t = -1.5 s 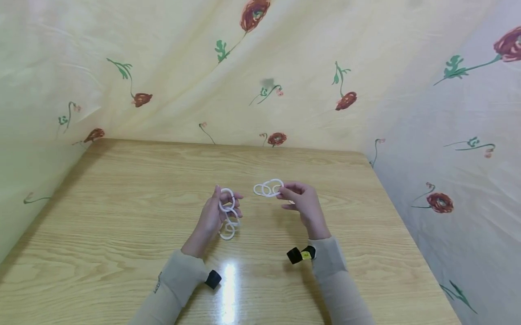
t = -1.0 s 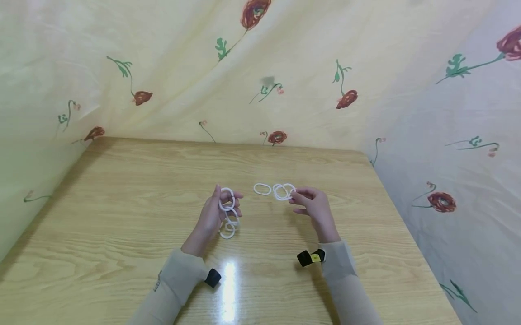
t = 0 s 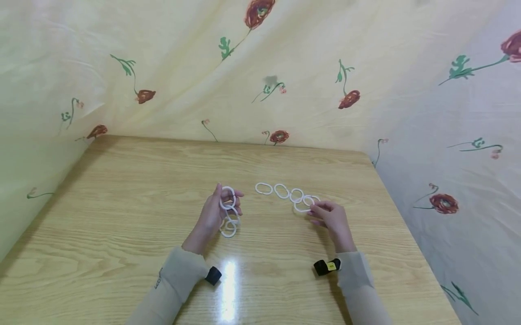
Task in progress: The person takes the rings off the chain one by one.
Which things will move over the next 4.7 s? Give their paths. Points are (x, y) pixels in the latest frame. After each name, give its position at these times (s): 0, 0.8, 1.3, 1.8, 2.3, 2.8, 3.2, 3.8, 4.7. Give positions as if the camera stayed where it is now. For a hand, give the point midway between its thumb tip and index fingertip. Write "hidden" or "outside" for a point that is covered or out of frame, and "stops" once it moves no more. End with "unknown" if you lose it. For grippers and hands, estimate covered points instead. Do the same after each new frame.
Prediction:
white plastic ring: (304, 205) (308, 211) stops
left hand: (239, 190) (239, 190) (238, 189) (238, 190) (237, 188) (239, 188) (245, 190) (248, 194) (258, 207)
right hand: (320, 206) (325, 211) (328, 214) (331, 214) (313, 205) (278, 199) (256, 197) (247, 197) (254, 191)

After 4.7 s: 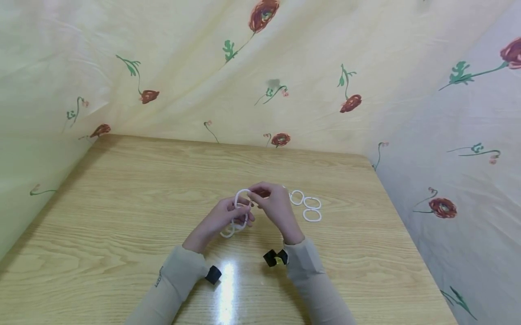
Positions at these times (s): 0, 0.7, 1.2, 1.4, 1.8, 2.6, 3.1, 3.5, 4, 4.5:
white plastic ring: (243, 200) (254, 192) (258, 190) (257, 190) (256, 188) (251, 190) (252, 189) (250, 190) (253, 188) (263, 182)
left hand: (260, 208) (257, 208) (256, 208) (254, 206) (249, 200) stops
right hand: (256, 192) (268, 186) (272, 184) (273, 185) (272, 188) (265, 192) (264, 192) (263, 193) (267, 191) (279, 186)

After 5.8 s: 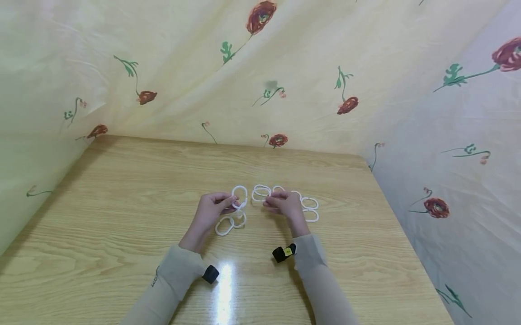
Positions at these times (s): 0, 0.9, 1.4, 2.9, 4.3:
left hand: (244, 199) (245, 199) (245, 199) (251, 202) (260, 214)
right hand: (276, 198) (274, 203) (277, 203) (257, 195) (264, 188)

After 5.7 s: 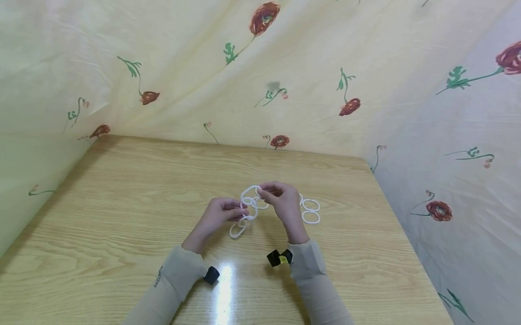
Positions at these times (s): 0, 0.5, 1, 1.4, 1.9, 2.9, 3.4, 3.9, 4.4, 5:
white plastic ring: (251, 195) (249, 196) (248, 196) (249, 196) (252, 194) (277, 201) (277, 209) stops
right hand: (267, 189) (266, 191) (266, 191) (264, 192) (268, 190) (292, 197) (293, 204) stops

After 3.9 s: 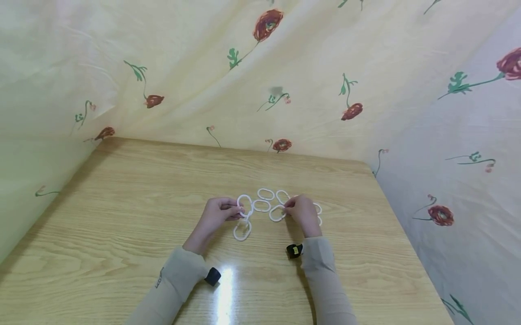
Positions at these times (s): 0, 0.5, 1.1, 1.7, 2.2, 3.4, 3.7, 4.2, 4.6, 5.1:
white plastic ring: hidden hidden hidden hidden hidden (251, 212) (253, 211) (252, 209) (252, 204) (257, 196)
left hand: (250, 208) (251, 208) (251, 209) (252, 208) (252, 208) (256, 211) (258, 209) (263, 212) (264, 216) (264, 218)
right hand: (292, 209) (293, 209) (294, 208) (283, 200) (271, 198) (262, 203) (264, 203) (264, 202) (266, 197) (273, 190)

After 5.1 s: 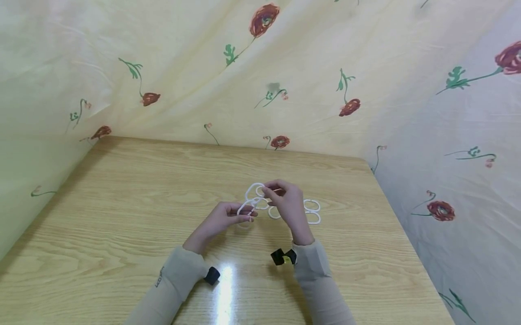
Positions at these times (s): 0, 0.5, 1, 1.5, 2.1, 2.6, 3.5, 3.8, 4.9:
white plastic ring chain: (246, 214) (248, 212) (247, 210) (245, 207) (242, 203) stops
white plastic ring: (255, 193) (259, 190) (261, 187) (260, 186) (253, 188) (248, 187) (252, 185) (257, 181) (282, 194)
left hand: (261, 215) (261, 214) (256, 209) (253, 204) (250, 199) stops
right hand: (271, 188) (276, 185) (277, 184) (276, 185) (268, 190) (265, 191) (268, 191) (273, 187) (298, 194)

